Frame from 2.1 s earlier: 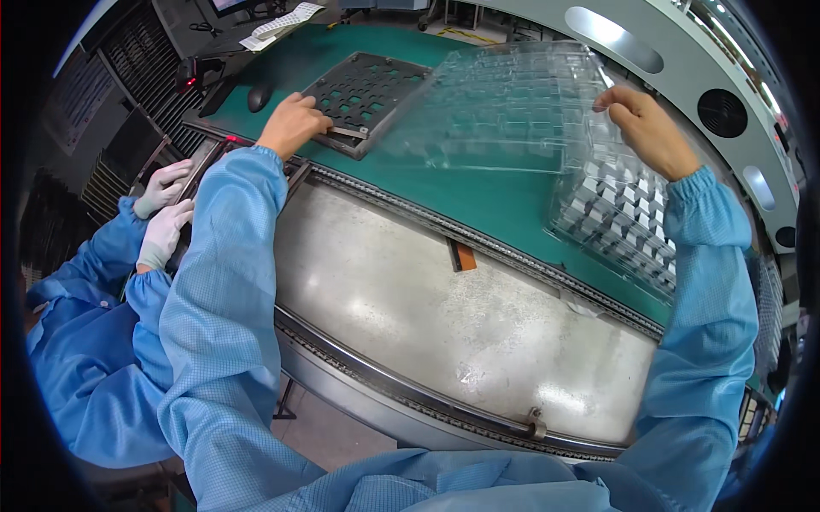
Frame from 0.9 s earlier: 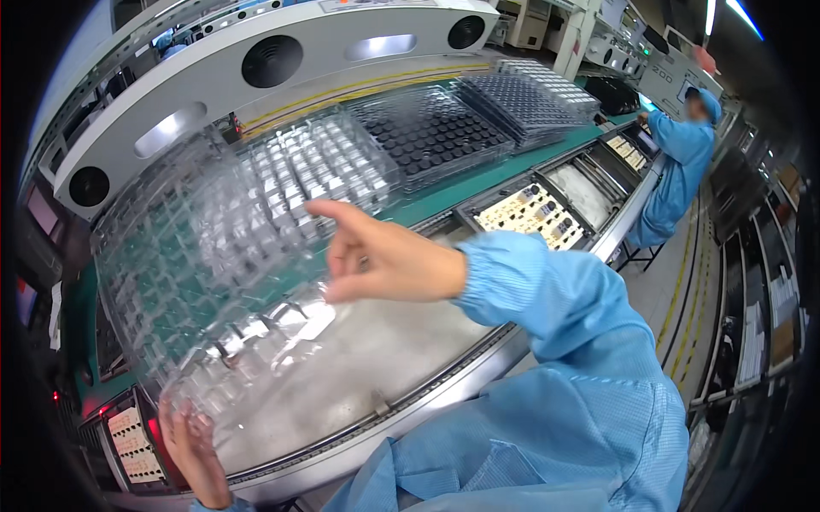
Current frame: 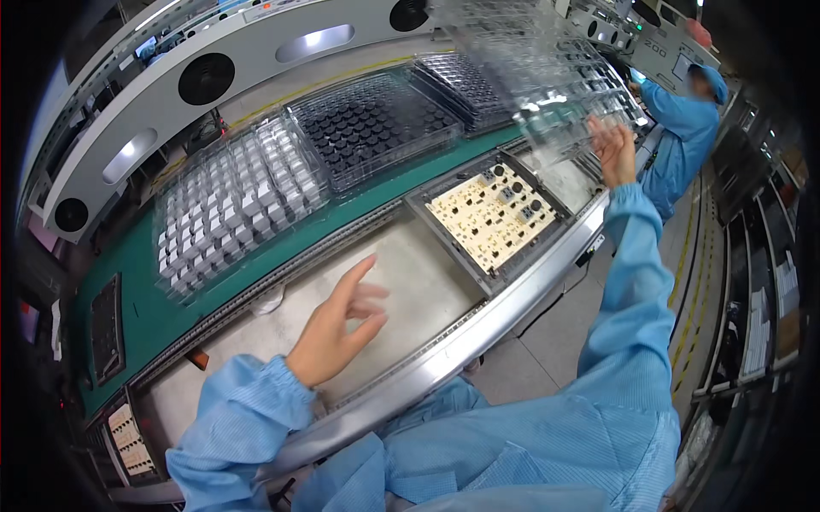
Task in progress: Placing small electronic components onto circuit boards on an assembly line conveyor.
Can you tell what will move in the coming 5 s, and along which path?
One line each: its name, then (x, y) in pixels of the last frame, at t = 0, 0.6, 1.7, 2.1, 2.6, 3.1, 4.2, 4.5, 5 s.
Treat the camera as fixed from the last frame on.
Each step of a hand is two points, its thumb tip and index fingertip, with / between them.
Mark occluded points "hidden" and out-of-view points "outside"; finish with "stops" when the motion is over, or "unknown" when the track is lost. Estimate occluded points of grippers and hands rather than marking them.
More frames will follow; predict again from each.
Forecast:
empty clear plastic tray: (538, 70) (514, 26) (515, 32) hidden hidden hidden hidden hidden hidden
black carrier with cream circuit board: (491, 215) (491, 215) (479, 224) (440, 230) (452, 209) (534, 121) hidden hidden hidden
black carrier with cream circuit board: (128, 439) (128, 439) (128, 439) (128, 439) (128, 439) (267, 466) (480, 218) stops
left hand: (378, 315)/(365, 250) (414, 226)/(408, 236) (441, 232)/(432, 235) (401, 270)/(380, 263) (338, 411)/(321, 409) (313, 444)/(302, 451) (456, 415)/(451, 416) (492, 463)/(491, 463) outside
right hand: (619, 118)/(599, 112) (578, 43)/(569, 47) (559, 100)/(553, 112) (494, 155)/(494, 168) (515, 182)/(503, 152) (512, 90)/(511, 69) (547, 201)/(538, 186) (544, 197)/(536, 185) (606, 169)/(603, 155)

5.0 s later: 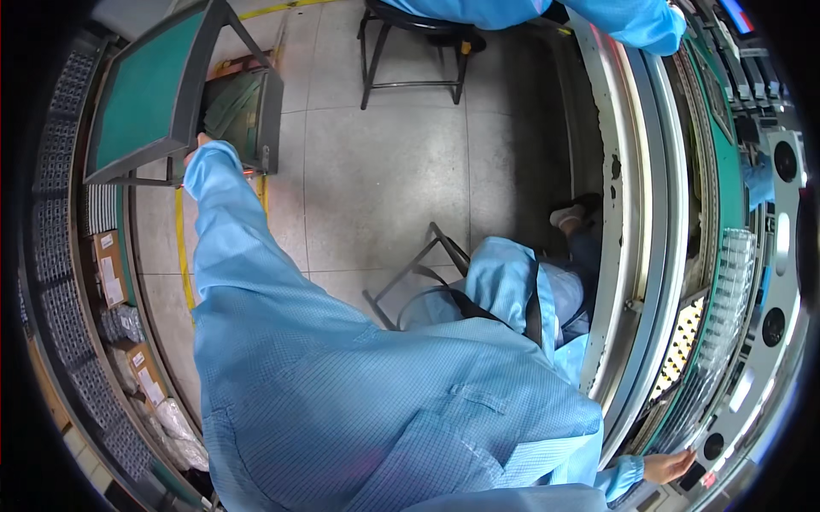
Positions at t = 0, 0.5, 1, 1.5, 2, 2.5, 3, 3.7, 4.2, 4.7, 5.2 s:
black carrier with cream circuit board: (679, 346) (679, 346) (700, 313) (708, 311) stops
white two-digit display module: hidden hidden hidden hidden (752, 305) (734, 308) (731, 312) (729, 320) (734, 326) stops
round black buzzer: hidden hidden hidden hidden hidden (747, 356) (747, 346) (743, 339) (736, 340) (730, 340) (726, 334)
left hand: (203, 136)/(203, 155) (292, 164)/(279, 158) (769, 301)/(771, 307) (748, 296)/(749, 300) (748, 300)/(746, 296) (726, 305)/(730, 306) (725, 309)/(727, 306) (723, 315)/(725, 310) (758, 292)/(759, 291) (755, 295)/(757, 294) (764, 318)/(760, 315)
right hand: (692, 451)/(698, 450) (703, 373)/(705, 366) (693, 378)/(680, 386) (728, 369)/(730, 366) (726, 359)/(727, 359) (730, 363)/(732, 358) (726, 349)/(730, 343) (723, 341)/(727, 332) (714, 345)/(721, 338) (707, 350)/(714, 342) (705, 351)/(711, 342)

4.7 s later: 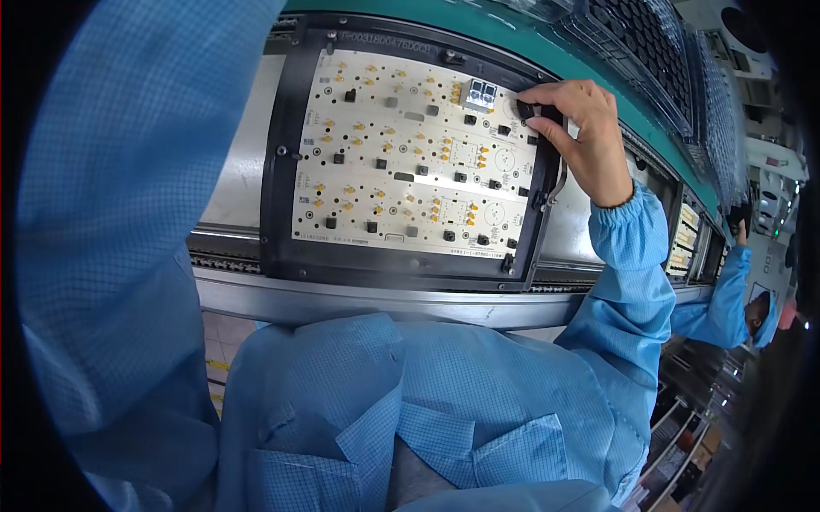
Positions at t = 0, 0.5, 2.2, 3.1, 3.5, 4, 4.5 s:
white two-digit display module: hidden hidden hidden hidden (483, 107) (501, 200) (487, 198)
round black buzzer: (525, 109) (505, 108) (513, 102) stops
left hand: outside outside (443, 144)/(447, 128) outside (476, 99)/(473, 79) (472, 209)/(505, 183) (457, 204)/(492, 185)
right hand: (539, 124)/(531, 97) (540, 123)/(532, 96) outside (526, 173)/(523, 144) (522, 171)/(519, 142) (530, 164)/(534, 138) (587, 126)/(587, 102)

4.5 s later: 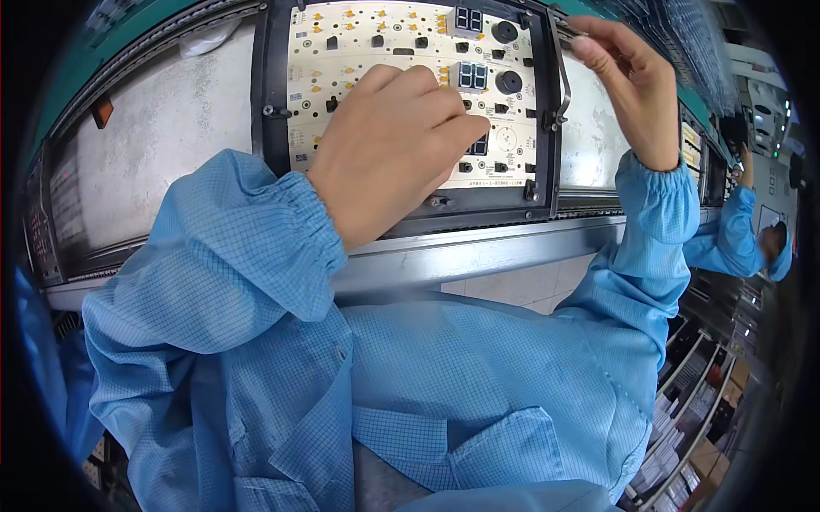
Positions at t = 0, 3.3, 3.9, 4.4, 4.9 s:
black carrier with cream circuit board: (413, 100) (479, 85) (656, 260) stops
white two-digit display module: (478, 142) (548, 137) hidden hidden hidden
white two-digit display module: hidden (57, 189) (90, 295) (101, 299) (114, 314)
left hand: (445, 153)/(480, 126) (64, 206)/(58, 186) (104, 301)/(82, 299) (113, 304)/(91, 301) (129, 322)/(101, 314)
right hand: (576, 46)/(570, 22) (582, 146)/(587, 121) (672, 5)/outside (678, 3)/outside outside

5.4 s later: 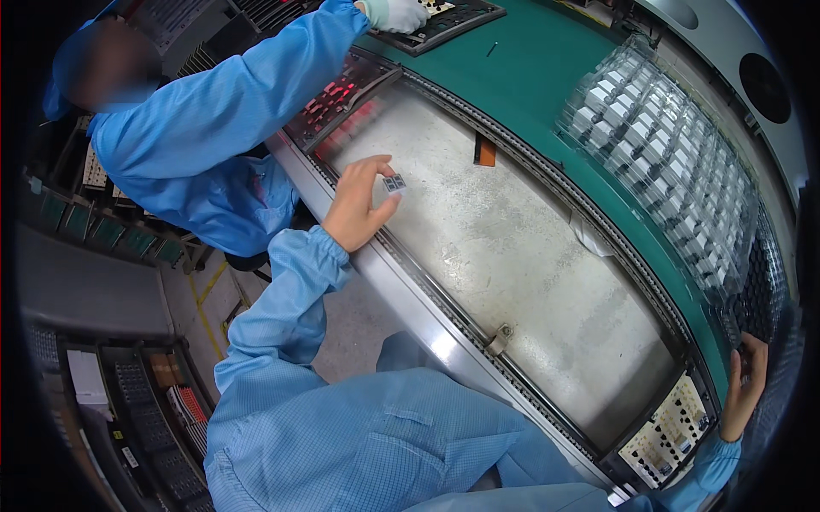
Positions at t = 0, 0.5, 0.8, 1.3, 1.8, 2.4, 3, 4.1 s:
white two-digit display module: (393, 183) (379, 176) (379, 177) (392, 182) (514, 228) (466, 289) (434, 308) (432, 298)
round black buzzer: (742, 355) (735, 358) (729, 366) (690, 384) (550, 371) hidden hidden hidden
left hand: (394, 198)/(387, 173) (382, 191)/(372, 166) (381, 192)/(372, 168) (391, 197)/(384, 174) (504, 242)/(512, 215) (454, 305)/(468, 280) (422, 321)/(437, 299) (421, 312)/(436, 286)
right hand: (741, 353)/(745, 338) (729, 359)/(735, 345) (724, 369)/(731, 353) (684, 398)/(693, 376) (553, 374)/(557, 358) (556, 371)/(556, 358) (564, 363)/(561, 362) (536, 354)/(532, 358)

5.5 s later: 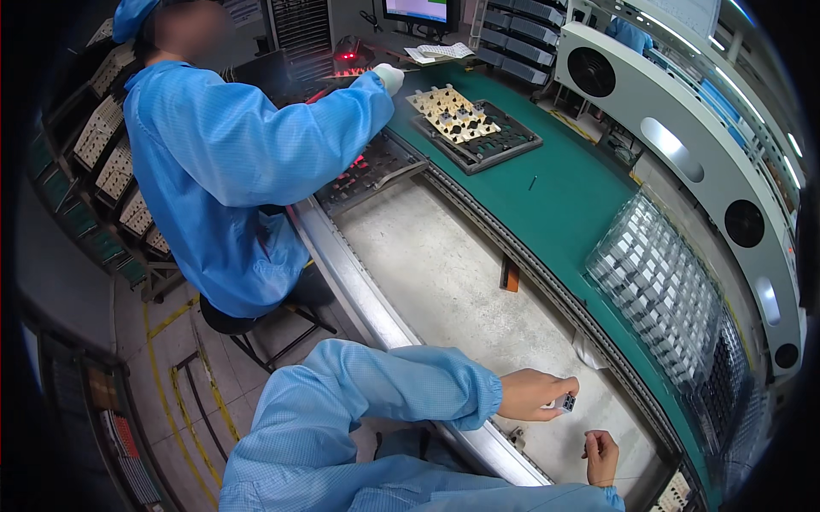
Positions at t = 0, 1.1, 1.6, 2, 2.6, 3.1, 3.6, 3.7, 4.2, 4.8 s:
white two-digit display module: (565, 402) (568, 400) (573, 404) (572, 382) (578, 368) (581, 365) (585, 357) (581, 360) (579, 366) (573, 369)
round black buzzer: hidden hidden hidden (613, 446) (640, 488) (628, 459) (644, 449) (646, 447) (623, 432) hidden
left hand: (557, 413)/(567, 394) (559, 412)/(570, 394) (564, 414)/(577, 396) (563, 395)/(577, 380) (572, 380)/(581, 363) (576, 376)/(584, 362) (577, 370)/(586, 355) (576, 371)/(584, 356) (574, 375)/(582, 360) (566, 379)/(575, 364)
right hand: (591, 435)/(586, 437) (592, 435)/(588, 437) (595, 437)/(590, 439) (630, 450)/(605, 442) outside (656, 481)/(634, 481) (657, 471)/(640, 465) (652, 466)/(637, 457) (648, 456)/(611, 452) (630, 469)/(582, 467)

